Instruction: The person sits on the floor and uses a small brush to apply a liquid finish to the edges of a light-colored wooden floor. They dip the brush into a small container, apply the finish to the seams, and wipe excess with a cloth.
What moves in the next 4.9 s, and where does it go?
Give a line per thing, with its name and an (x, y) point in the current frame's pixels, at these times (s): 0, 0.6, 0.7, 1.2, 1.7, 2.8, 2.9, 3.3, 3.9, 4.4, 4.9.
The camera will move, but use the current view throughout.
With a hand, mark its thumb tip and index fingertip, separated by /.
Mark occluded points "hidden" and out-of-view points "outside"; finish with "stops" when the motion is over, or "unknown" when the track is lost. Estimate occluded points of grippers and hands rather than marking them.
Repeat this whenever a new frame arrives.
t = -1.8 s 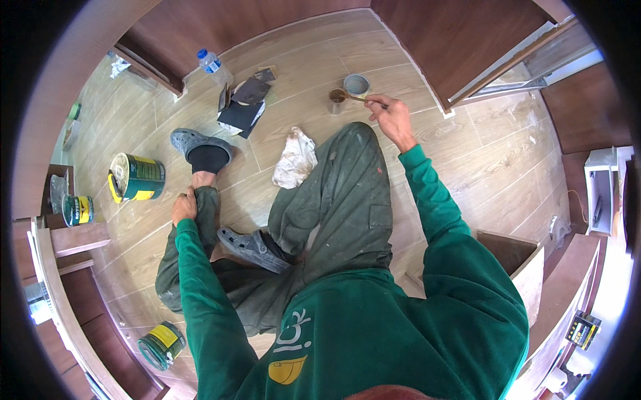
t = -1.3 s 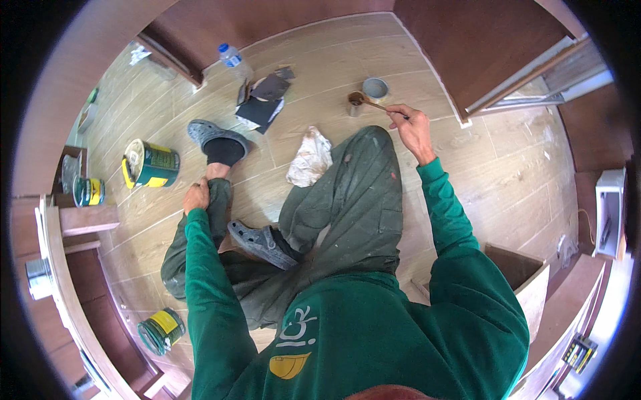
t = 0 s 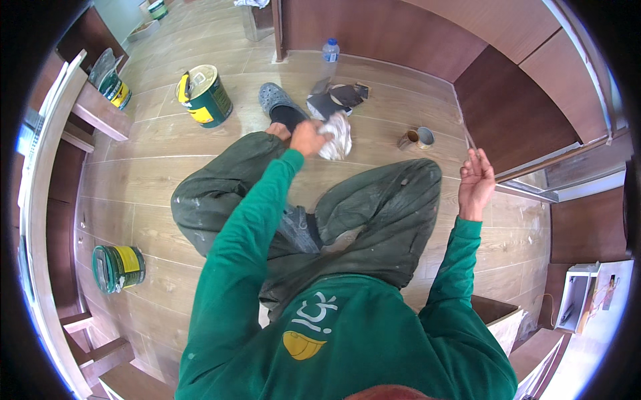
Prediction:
small thin paintbrush: (471, 146) (431, 94) (424, 97) (469, 134) (480, 136) (437, 94) (435, 97) (421, 91) (457, 117) (456, 111) (453, 94)
stained white cloth: (335, 136) (281, 96) (285, 93) (325, 149) stops
left hand: (331, 136)/(321, 129) (278, 89)/(268, 85) (280, 84)/(271, 85) (220, 154)/(210, 148) (176, 256)/(162, 260) (179, 280)/(166, 281) (175, 282)/(162, 283) (172, 262)/(163, 264) (340, 93)/(341, 86) (405, 110)/(402, 112) (399, 124)/(395, 125)
right hand: (484, 161)/(478, 149) (453, 134)/(446, 117) (443, 134)/(438, 118) (474, 164)/(471, 150) (485, 168)/(484, 152) (448, 104)/(448, 100) (443, 104)/(445, 99) (429, 100)/(432, 97) (462, 125)/(464, 124) (459, 119)/(459, 116) (451, 99)/(454, 97)

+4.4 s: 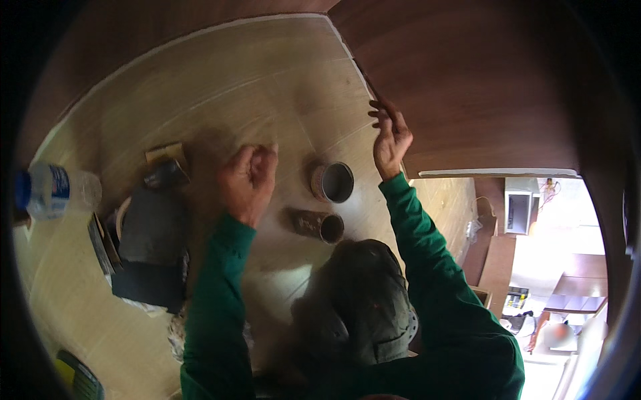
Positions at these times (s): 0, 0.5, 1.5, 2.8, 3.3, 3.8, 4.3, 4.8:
small thin paintbrush: (373, 91) (341, 40) (339, 36) (337, 31) (340, 33) (343, 37) (348, 47) (343, 45)
left hand: (276, 148)/(270, 153) (275, 178)/(264, 177) stops
right hand: (385, 109)/(379, 99) (341, 51)/(343, 44) (336, 35)/(339, 32) (333, 29)/(335, 26) (337, 32)/(340, 29) (342, 39)/(342, 35) (347, 49)/(347, 45) (338, 45)/(341, 41)

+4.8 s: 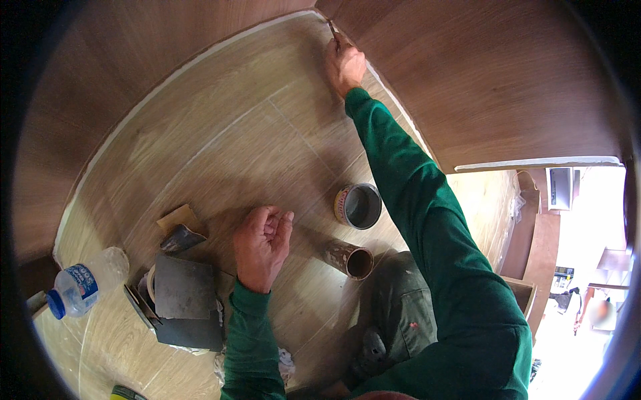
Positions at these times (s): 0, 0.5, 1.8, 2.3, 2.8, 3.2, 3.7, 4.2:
small thin paintbrush: (337, 39) (327, 30) (359, 58) (365, 65) (348, 47) (337, 35) (350, 45) (379, 72)
right hand: (331, 41)/(334, 35) (322, 31)/(323, 26) (359, 64)/(359, 60) (363, 72)/(365, 67) (344, 49)/(345, 44) (333, 37)/(335, 31) (347, 49)/(349, 43) (381, 77)/(379, 72)

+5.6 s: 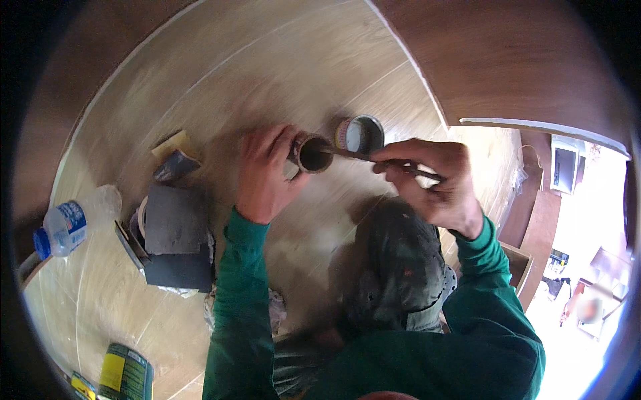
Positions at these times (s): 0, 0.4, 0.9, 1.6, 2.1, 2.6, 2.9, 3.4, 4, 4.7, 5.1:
small thin paintbrush: (376, 159) (354, 158) (358, 167) (361, 181) (429, 71) (398, 33) (396, 30) (392, 22) (392, 28) (401, 39) (396, 35)
small brown-stained cup: (309, 153) (304, 147) (287, 139) (274, 138) stops
left hand: (304, 166)/(295, 129) (302, 159)/(288, 129) (295, 153)/(272, 126) (286, 150)/(260, 125) (286, 147)/(256, 125) (281, 151)/(254, 127) (283, 151)/(254, 127) (283, 151)/(255, 128) (281, 154)/(254, 131) (284, 151)/(256, 126) (283, 150)/(255, 126)
right hand: (392, 171)/(379, 157) (364, 166)/(352, 155) (404, 194)/(388, 182) (416, 210)/(403, 203) (445, 99)/(437, 87) (403, 42)/(399, 35) (402, 38)/(398, 33) (394, 27)/(392, 24) (396, 33)/(393, 31) (408, 46)/(405, 43) (397, 42)/(397, 38)

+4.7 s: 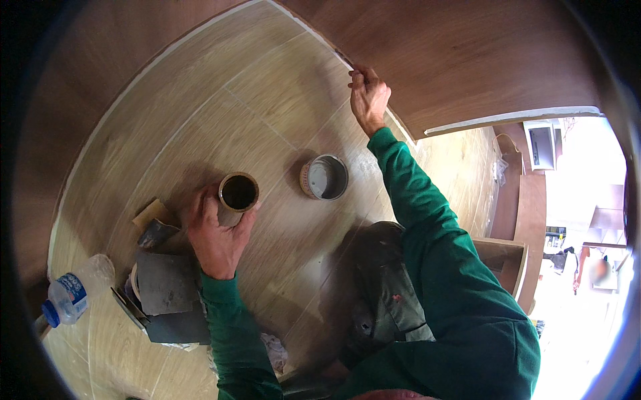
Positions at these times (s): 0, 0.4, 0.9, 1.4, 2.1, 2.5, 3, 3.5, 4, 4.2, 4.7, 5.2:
small thin paintbrush: (352, 65) (345, 62) (337, 55) (329, 45) (329, 44) (336, 50) (346, 60) (355, 69) (365, 82) (368, 85) (357, 73) (368, 85)
right hand: (358, 72)/(356, 68) (347, 70)/(347, 65) (337, 61)/(338, 58) (329, 50)/(329, 47) (329, 49)/(329, 46) (338, 57)/(337, 50) (351, 66)/(349, 62) (363, 78)/(360, 74) (373, 90)/(370, 85) (373, 93)/(371, 88) (358, 78)/(357, 74) (375, 95)/(373, 90)

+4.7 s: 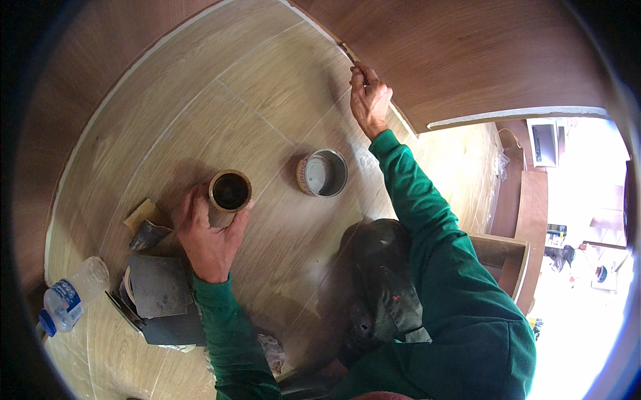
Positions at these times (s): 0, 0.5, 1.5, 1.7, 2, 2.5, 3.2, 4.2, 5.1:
small thin paintbrush: (357, 64) (368, 76) (389, 102) (379, 92) (380, 89) (395, 111) (365, 152) (240, 199) (240, 199)
small brown-stained cup: (228, 195) (229, 195) (228, 194) (227, 195) (227, 194) (227, 195) (228, 185) (240, 144) (199, 397)
left hand: (245, 203)/(211, 183) (243, 202)/(211, 182) (244, 202)/(212, 183) (244, 202)/(211, 183) (245, 202)/(211, 182) (243, 203)/(211, 184) (240, 192)/(207, 178) (256, 182)/(232, 169) (291, 397)/(272, 392)
right hand: (357, 69)/(356, 65) (375, 87)/(373, 82) (394, 112)/(390, 107) (384, 102)/(381, 97) (385, 99)/(383, 95) (401, 121)/(398, 115) (460, 159)/(427, 150) (341, 300)/(334, 289) (249, 345)/(234, 342)

